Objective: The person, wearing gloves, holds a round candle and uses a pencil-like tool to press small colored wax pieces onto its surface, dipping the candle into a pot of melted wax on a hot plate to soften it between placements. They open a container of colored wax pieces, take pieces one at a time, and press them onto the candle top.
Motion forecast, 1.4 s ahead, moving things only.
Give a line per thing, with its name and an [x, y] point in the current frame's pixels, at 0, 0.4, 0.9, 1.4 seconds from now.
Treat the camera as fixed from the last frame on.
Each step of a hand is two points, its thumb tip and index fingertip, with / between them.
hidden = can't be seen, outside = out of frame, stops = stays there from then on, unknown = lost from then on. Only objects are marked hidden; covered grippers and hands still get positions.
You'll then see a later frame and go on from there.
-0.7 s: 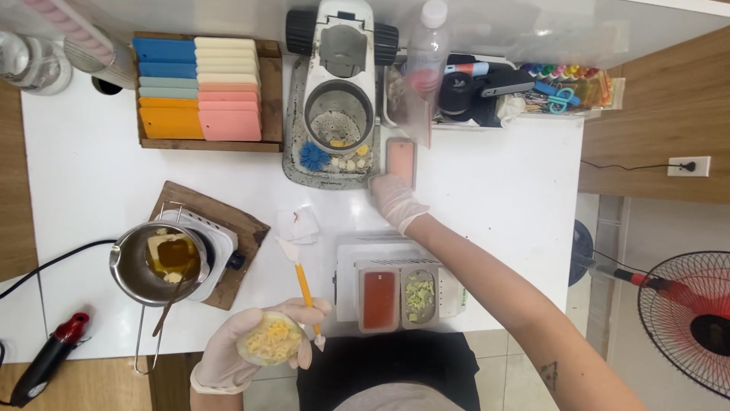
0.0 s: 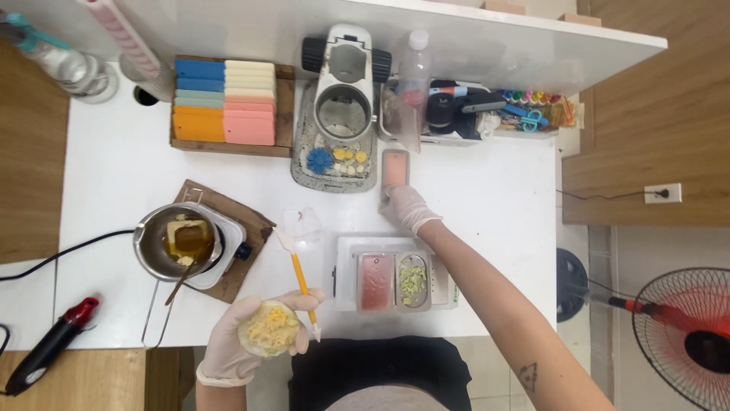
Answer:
round candle with yellow wax topping: [269, 329] [264, 351] [290, 350] [312, 392]
yellow sculpting tool with white tips: [300, 277] [291, 296] [326, 301] [360, 358]
left hand: [253, 295]/[310, 302] [245, 318]/[305, 317] [280, 316]/[335, 324] [311, 375]/[349, 372]
right hand: [383, 207]/[386, 201] [387, 209]/[388, 206] [423, 289]/[418, 278] [363, 379]/[352, 360]

